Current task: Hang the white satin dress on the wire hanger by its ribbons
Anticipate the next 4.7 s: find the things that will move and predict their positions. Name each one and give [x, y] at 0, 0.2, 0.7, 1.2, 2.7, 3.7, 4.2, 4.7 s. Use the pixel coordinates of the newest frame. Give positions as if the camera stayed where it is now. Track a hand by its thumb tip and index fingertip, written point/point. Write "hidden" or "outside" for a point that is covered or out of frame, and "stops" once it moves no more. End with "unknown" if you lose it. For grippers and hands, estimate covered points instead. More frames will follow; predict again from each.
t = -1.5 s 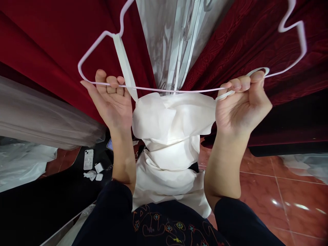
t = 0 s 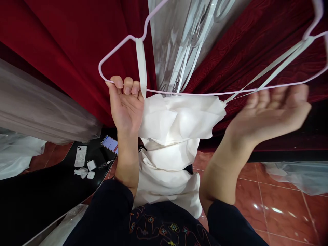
pale pink wire hanger: [197, 94] [203, 96] [191, 95] [190, 95] [191, 92] [203, 97] [205, 96] [190, 98]
left hand: [108, 82]/[120, 91] [109, 82]/[121, 91] [133, 87]/[143, 81] [34, 37]/[67, 9] [107, 65]/[125, 86] [105, 92]/[89, 74] [118, 93]/[79, 56] unknown
right hand: [320, 98]/[307, 84] [325, 87]/[273, 82] [282, 78]/[247, 103] [269, 78]/[255, 99] outside [283, 80]/[263, 95] [283, 77]/[259, 97] [266, 80]/[251, 95]

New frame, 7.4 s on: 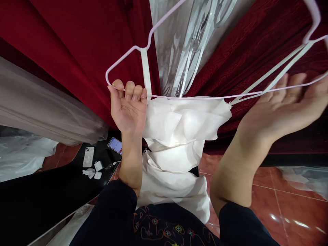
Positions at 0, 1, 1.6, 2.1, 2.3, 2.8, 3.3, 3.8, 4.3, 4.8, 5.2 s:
pale pink wire hanger: [205, 98] [200, 99] [196, 97] [201, 98] [197, 97] [199, 98] [216, 99] [198, 103] [206, 102] [194, 100] [203, 99]
left hand: [109, 85]/[120, 93] [139, 82]/[150, 83] [108, 77]/[130, 80] [108, 86]/[134, 97] [105, 84]/[130, 97] [113, 85]/[131, 98] [118, 95]/[137, 91] [138, 96]/[115, 60] [144, 68]/[151, 54] [98, 83]/[115, 102] [102, 80]/[115, 101]
right hand: outside/[309, 70] [322, 87]/[292, 97] [318, 82]/[287, 95] [257, 98]/[250, 104] [279, 82]/[274, 85] [288, 94]/[267, 87] [307, 72]/[298, 85] [287, 85]/[274, 92] [298, 83]/[281, 91] [282, 86]/[268, 86] [307, 95]/outside

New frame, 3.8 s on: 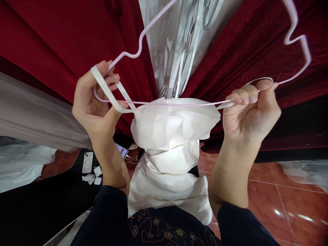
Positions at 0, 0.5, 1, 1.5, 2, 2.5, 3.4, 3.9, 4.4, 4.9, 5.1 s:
pale pink wire hanger: [192, 105] [200, 103] [188, 101] [197, 100] [205, 100] [207, 99] [188, 101] [192, 101] [175, 106] [192, 100] [189, 99]
left hand: [130, 101]/[106, 67] [136, 73]/[141, 59] [92, 90]/[110, 108] [95, 86]/[110, 107] [98, 86]/[111, 106] [101, 86]/[116, 106] [138, 96]/[149, 100] [86, 78]/[91, 63] [100, 92]/[115, 100] [114, 95]/[127, 105] [113, 94]/[126, 105]
right hand: [280, 82]/[267, 90] [291, 80]/[274, 88] [275, 83]/[260, 84] [301, 91]/[322, 69] unknown

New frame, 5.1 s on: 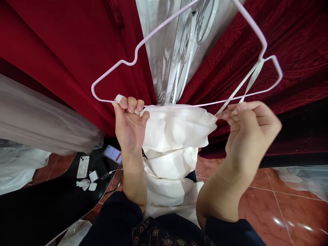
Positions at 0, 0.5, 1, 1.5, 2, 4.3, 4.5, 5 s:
pale pink wire hanger: [184, 106] [192, 107] [196, 111] [203, 110] [198, 110] [191, 106] [193, 106] [198, 108]
left hand: [113, 99]/[125, 110] [117, 98]/[128, 109] [125, 101]/[135, 108] [100, 101]/[92, 88] [134, 76]/[138, 80] [110, 99]/[116, 107] [114, 99]/[118, 107] [139, 105]/[147, 103]
right hand: [238, 107]/[234, 112] [286, 112]/[281, 96] [270, 98]/[263, 98] [267, 98]/[260, 99] [265, 97]/[257, 97] unknown

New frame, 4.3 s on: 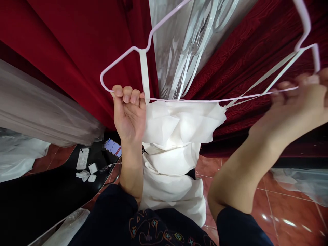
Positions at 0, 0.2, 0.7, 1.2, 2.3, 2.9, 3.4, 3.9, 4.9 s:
pale pink wire hanger: [202, 101] [204, 101] [206, 104] [208, 103] [200, 101] [219, 100] [205, 105] [204, 105] [212, 105]
left hand: [113, 89]/[120, 98] [117, 90]/[122, 98] [145, 97]/[153, 95] [100, 78]/[107, 68] [108, 85]/[131, 97] [121, 89]/[138, 95] [111, 89]/[98, 71] [143, 63]/[153, 61] [105, 88]/[118, 102]

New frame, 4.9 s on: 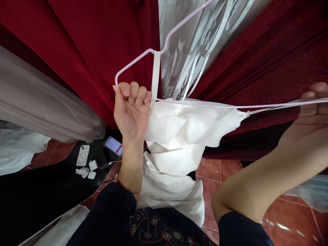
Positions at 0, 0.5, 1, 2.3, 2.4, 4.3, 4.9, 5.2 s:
pale pink wire hanger: [220, 107] [224, 107] [224, 104] [212, 105] [215, 105] [209, 100] [220, 103] [210, 107]
white satin dress: [176, 154] [179, 154] [177, 154] [184, 152] [184, 152] [173, 151] [176, 152] [181, 151]
left hand: [113, 84]/[125, 99] [103, 82]/[124, 97] [115, 82]/[128, 100] [106, 69]/[117, 63] [116, 79]/[148, 85] [101, 79]/[144, 95] [115, 81]/[147, 92] [108, 88]/[104, 79]

